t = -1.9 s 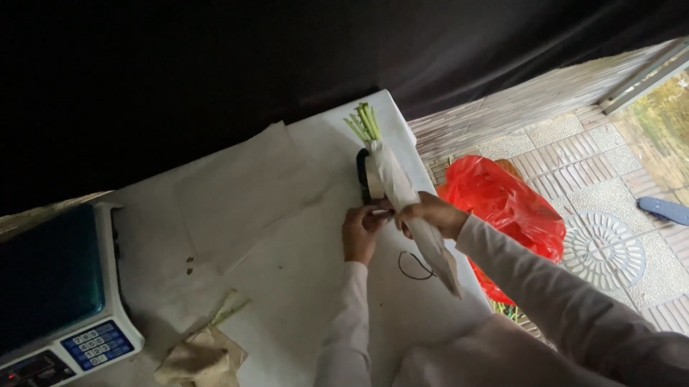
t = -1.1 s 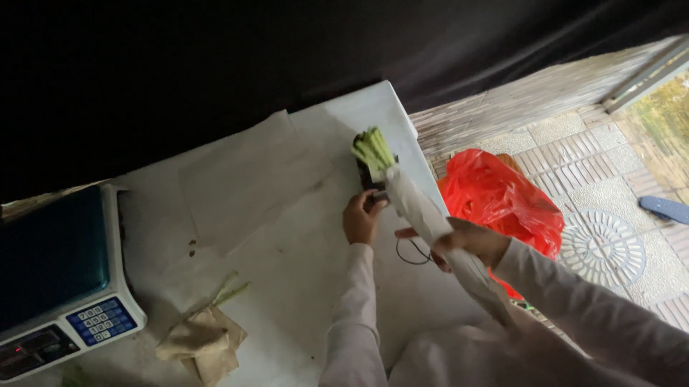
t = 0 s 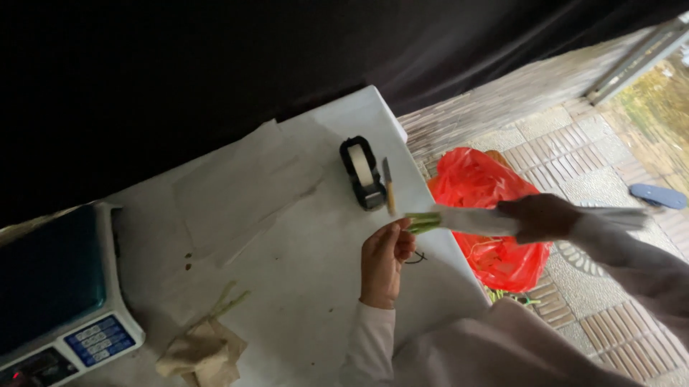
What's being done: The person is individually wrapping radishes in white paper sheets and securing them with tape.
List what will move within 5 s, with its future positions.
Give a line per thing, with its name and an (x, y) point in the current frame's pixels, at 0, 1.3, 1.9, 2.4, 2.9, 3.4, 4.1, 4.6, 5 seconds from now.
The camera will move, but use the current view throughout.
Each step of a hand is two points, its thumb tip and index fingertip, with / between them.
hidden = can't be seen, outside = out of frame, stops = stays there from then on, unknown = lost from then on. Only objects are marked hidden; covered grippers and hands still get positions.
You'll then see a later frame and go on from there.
paper-wrapped radish: (506, 221) (424, 201) (420, 213) (438, 234) (441, 237) (443, 236) (438, 252) (435, 251) (422, 248)
left hand: (396, 225)/(408, 221) (386, 225)/(392, 226) (377, 220)/(378, 211) (365, 216)/(356, 206) (389, 208)/(389, 223) (383, 226)/(383, 229) (389, 261)/(396, 237) (390, 269)/(400, 277) (389, 273)/(406, 265)
right hand: (513, 241)/(490, 203) (436, 218)/(405, 194) (424, 236)/(391, 206) (437, 257)/(406, 233) (429, 260)/(407, 240) (433, 262)/(406, 244) (444, 280)/(409, 242) (437, 280)/(415, 256) (423, 278)/(410, 242)

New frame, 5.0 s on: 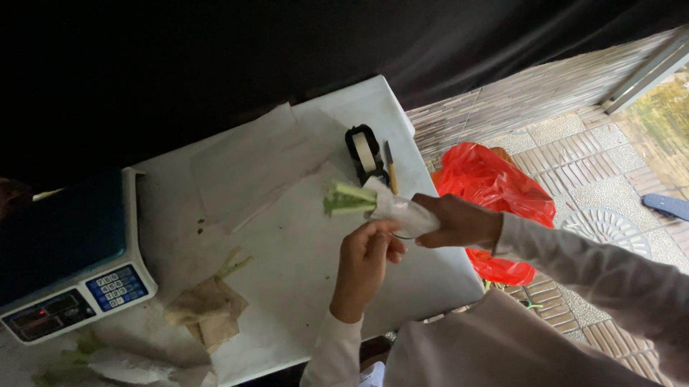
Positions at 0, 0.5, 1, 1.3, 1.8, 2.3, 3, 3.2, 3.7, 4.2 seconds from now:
paper-wrapped radish: (418, 220) (419, 173) (448, 233) (444, 234) (421, 172) (400, 176) (422, 198) (422, 203) (490, 179) (450, 201)
left hand: (383, 232)/(400, 227) (422, 247)/(390, 209) (412, 268)/(402, 244) (388, 264)/(386, 248) (336, 207)/(338, 207) (383, 193)/(374, 186) (386, 203)/(395, 210) (398, 210)/(406, 218) (388, 211)/(401, 211) (394, 215)/(408, 214)
right hand: (416, 246)/(408, 215) (414, 173)/(411, 157) (436, 268)/(409, 232) (441, 255)/(419, 237) (414, 192)/(410, 182) (388, 182)/(388, 186) (410, 203)/(405, 208) (409, 212)/(400, 210) (472, 201)/(460, 173) (444, 220)/(421, 194)

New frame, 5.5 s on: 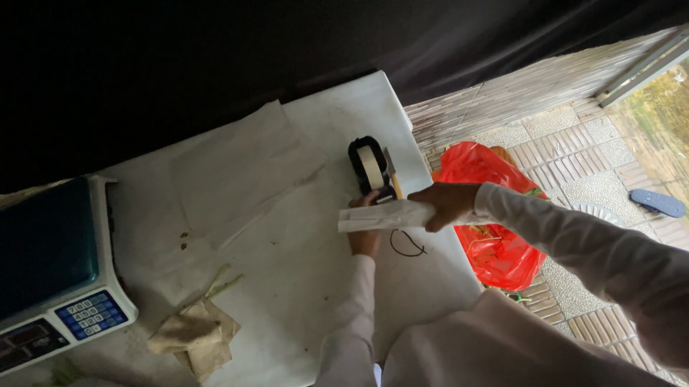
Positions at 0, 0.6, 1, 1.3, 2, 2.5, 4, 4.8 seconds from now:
paper-wrapped radish: (433, 212) (450, 233) (448, 239) (450, 246) (452, 249) (459, 252) (436, 271) (432, 302)
left hand: (380, 214)/(378, 194) (380, 211)/(374, 196) (386, 214)/(380, 197) (380, 209)/(376, 201) (390, 206)/(395, 215) (394, 215)/(394, 219) (396, 284)/(409, 305) (360, 302)/(357, 287)
right hand: (425, 236)/(399, 206) (441, 256)/(415, 231) (437, 264)/(414, 244) (441, 272)/(421, 253) (433, 275)/(412, 249) (445, 274)/(415, 248) (428, 288)/(413, 264) (410, 309)/(380, 288)

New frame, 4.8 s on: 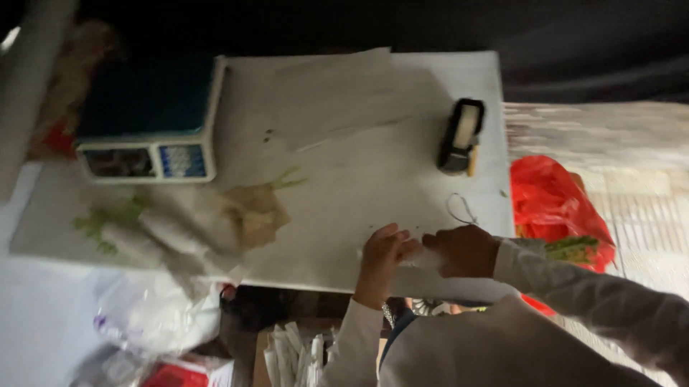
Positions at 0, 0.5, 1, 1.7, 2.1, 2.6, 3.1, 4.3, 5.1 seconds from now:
paper-wrapped radish: (474, 254) (405, 239) (141, 230) (163, 234) stops
left hand: (406, 233)/(403, 226) (395, 282)/(371, 262) (191, 230)/(168, 246) (231, 179)/(237, 174) (379, 128)/(381, 121) (404, 135)/(401, 130) (396, 132)/(396, 134) (397, 136)/(393, 137) (342, 98)/(337, 94)
right hand: (441, 266)/(420, 239) (396, 286)/(367, 266) (414, 272)/(395, 257) (448, 265)/(444, 265) (473, 265)/(455, 260) (465, 282)/(450, 277) (466, 275)/(450, 272) (461, 271)/(448, 268) (461, 270)/(448, 267)

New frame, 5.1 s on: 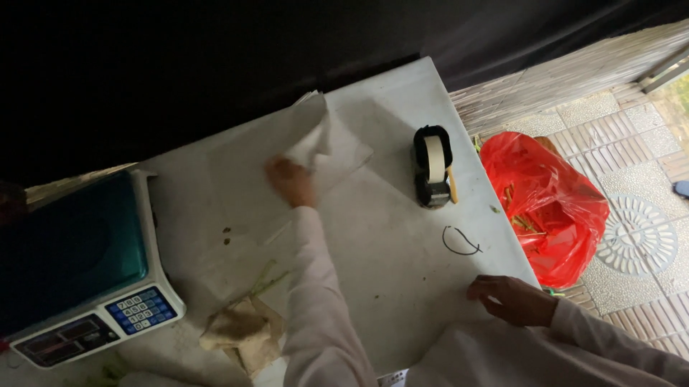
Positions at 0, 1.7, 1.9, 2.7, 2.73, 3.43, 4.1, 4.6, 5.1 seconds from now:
white paper sheet: (285, 161) (377, 225) (398, 236) (430, 286) (429, 284) (383, 260) stops
red plastic bag: (544, 206) (544, 206) (544, 206) (544, 206) (544, 206) (544, 206) (582, 186) (584, 177) (574, 183)
left hand: (290, 162)/(282, 159) (449, 275)/(446, 275) (454, 284)/(451, 281) (342, 203)/(338, 197) (339, 196)/(337, 196) (486, 277)/(493, 283) (548, 175)/(529, 145) (567, 159)/(543, 146) (604, 137)/(601, 136)
right hand: (483, 299)/(468, 300) (458, 202)/(426, 209) (463, 236)/(463, 240) (490, 275)/(489, 260) (490, 271)/(490, 257) (518, 228)/(503, 235) (600, 122)/(564, 128) (583, 141)/(572, 134) (547, 193)/(543, 191)

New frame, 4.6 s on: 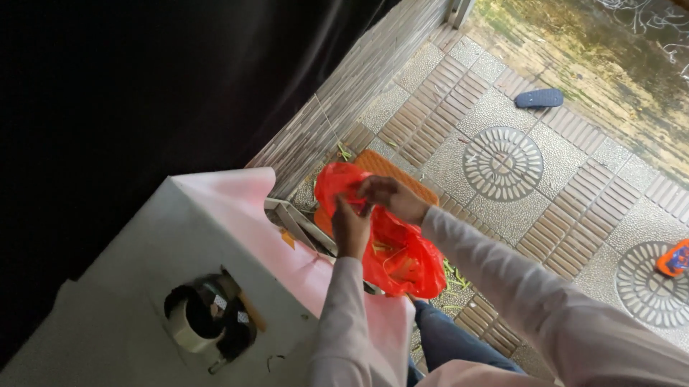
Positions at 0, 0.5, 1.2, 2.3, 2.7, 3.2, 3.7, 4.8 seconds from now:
red plastic bag: (382, 233) (387, 231) (389, 219) (409, 249) (401, 218) (396, 212) stops
bare white radish with green stalks: hidden hidden hidden (432, 270) (435, 289) (417, 303) (403, 349) outside
left hand: (373, 204)/(349, 199) (377, 190)/(375, 190) (381, 198)/(378, 199) (354, 213)/(356, 216) (349, 199)/(344, 188) (426, 325)/(425, 290) (432, 375)/(412, 346) outside
right hand: (368, 195)/(356, 192) (391, 217)/(391, 213) (398, 212)/(398, 215) (448, 271)/(444, 281) (455, 318)/(454, 336) (465, 291)/(437, 344) outside/(399, 327) outside

